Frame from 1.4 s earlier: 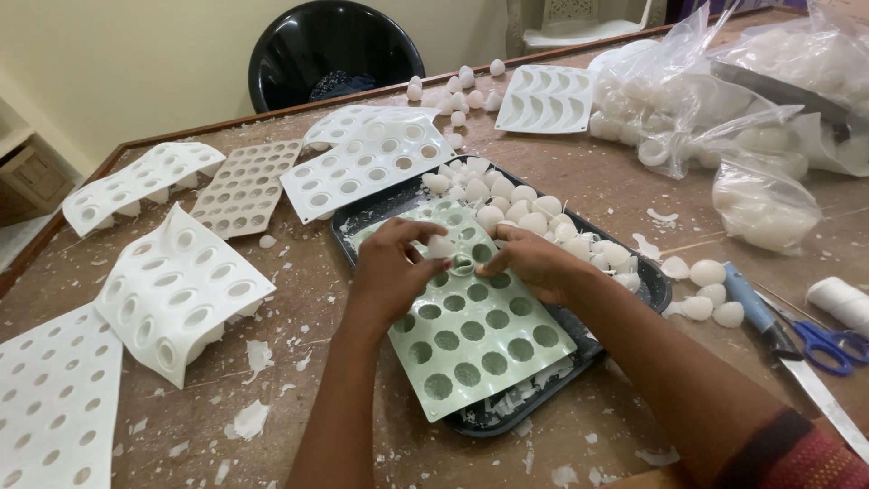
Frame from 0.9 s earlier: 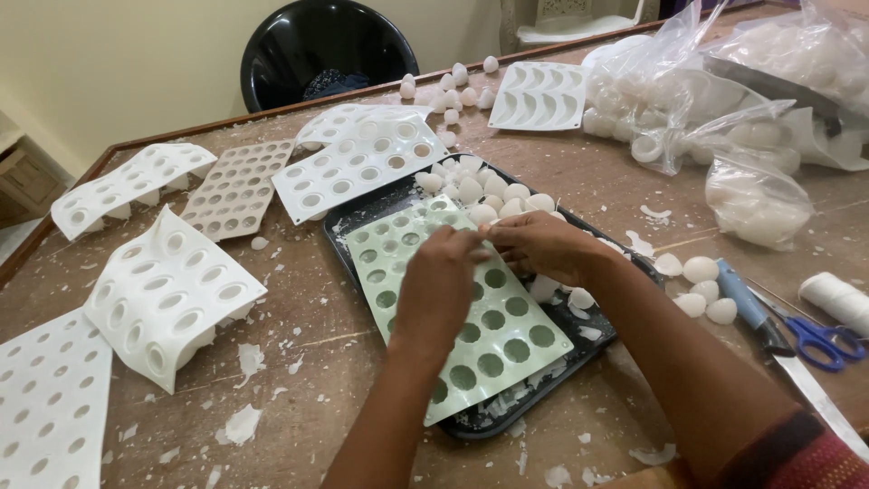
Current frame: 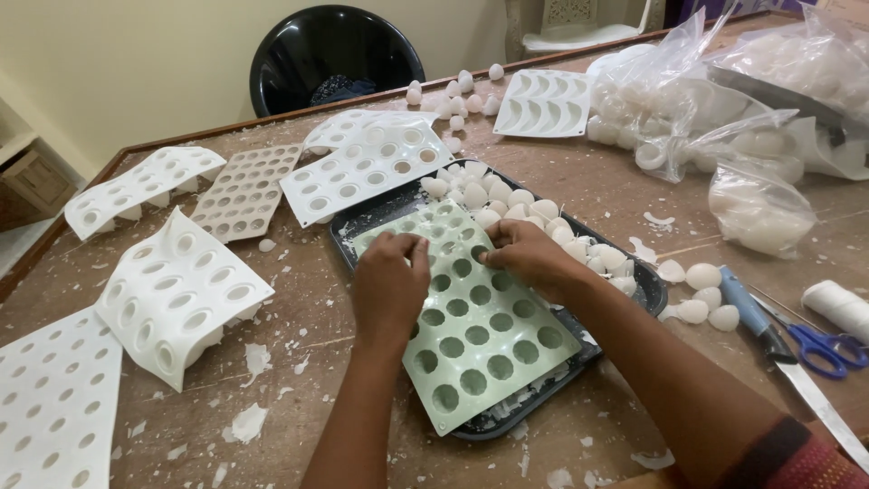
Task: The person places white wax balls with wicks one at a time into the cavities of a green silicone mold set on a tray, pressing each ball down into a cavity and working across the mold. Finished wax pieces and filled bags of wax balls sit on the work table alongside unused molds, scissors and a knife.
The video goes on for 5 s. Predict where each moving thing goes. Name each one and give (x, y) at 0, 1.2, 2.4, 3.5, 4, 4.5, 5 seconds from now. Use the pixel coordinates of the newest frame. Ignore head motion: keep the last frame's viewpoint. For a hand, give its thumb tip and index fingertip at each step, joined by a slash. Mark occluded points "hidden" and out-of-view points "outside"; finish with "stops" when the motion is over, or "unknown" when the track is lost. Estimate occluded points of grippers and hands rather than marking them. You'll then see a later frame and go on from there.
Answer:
green silicone mold: (460, 311) (460, 314) (460, 314) (458, 320) (458, 293) stops
left hand: (429, 248)/(427, 251) (427, 249)/(423, 247) (483, 274)/(479, 273) (420, 291)/(369, 273) (434, 334)/(416, 351) (442, 331)/(423, 354) (440, 334)/(423, 355)
right hand: (477, 256)/(476, 248) (475, 261)/(470, 242) (500, 275)/(477, 244) (477, 340)/(472, 318) (495, 298)/(495, 300) (498, 299)/(492, 299) (493, 303)/(484, 311)

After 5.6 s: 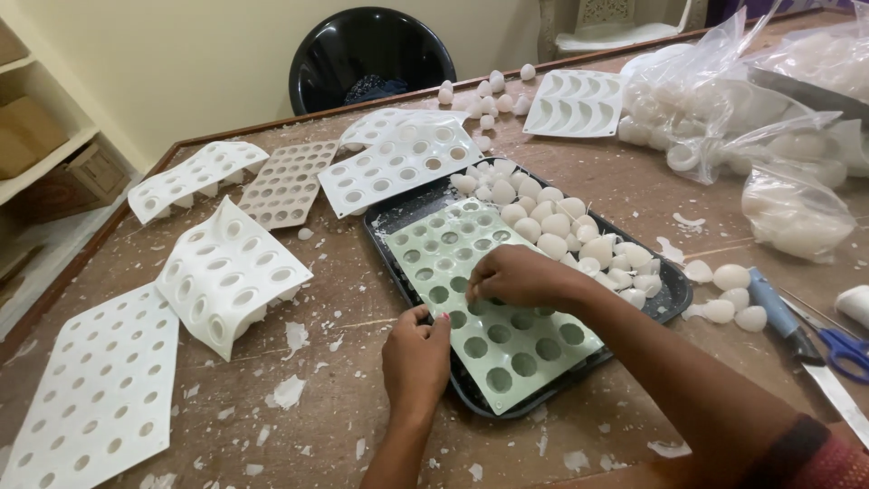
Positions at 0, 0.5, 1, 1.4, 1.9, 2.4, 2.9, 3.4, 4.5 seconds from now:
left hand: (445, 316)/(427, 312) (440, 312)/(435, 319) (431, 312)/(430, 317) (421, 311)/(424, 317) (420, 313)/(430, 320) (424, 314)/(432, 324) (426, 313)/(435, 327) (422, 302)/(432, 317) (427, 292)/(418, 291)
right hand: (484, 285)/(479, 290) (467, 290)/(464, 298) (447, 305)/(446, 302) (431, 303)/(440, 302) (429, 298)/(438, 297) (436, 302)/(441, 295) (448, 298)/(445, 290) (477, 236)/(489, 257) (449, 283)/(442, 278)

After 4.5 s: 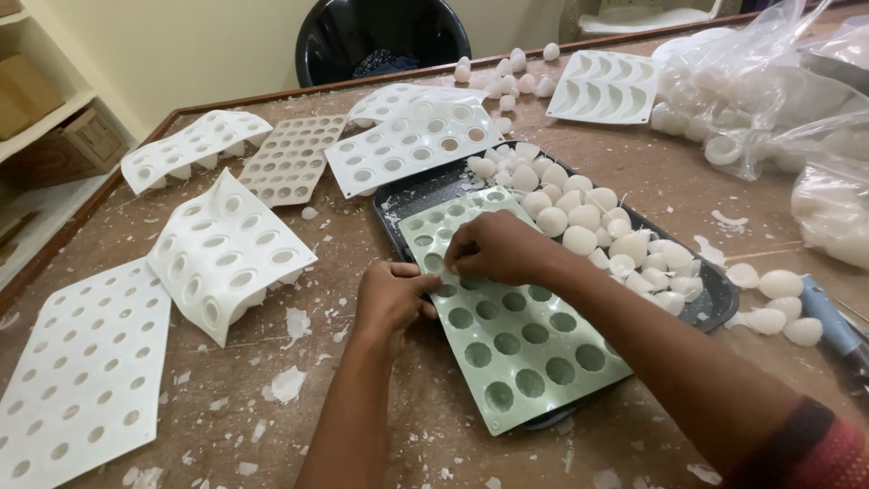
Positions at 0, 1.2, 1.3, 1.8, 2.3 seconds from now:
left hand: (438, 278)/(429, 276) (432, 279)/(420, 264) (433, 279)/(420, 262) (432, 279)/(418, 260) (433, 270)/(425, 260)
right hand: (463, 270)/(456, 264) (449, 254)/(448, 251) (449, 264)/(448, 258) (445, 266)/(448, 252) (480, 216)/(471, 219)

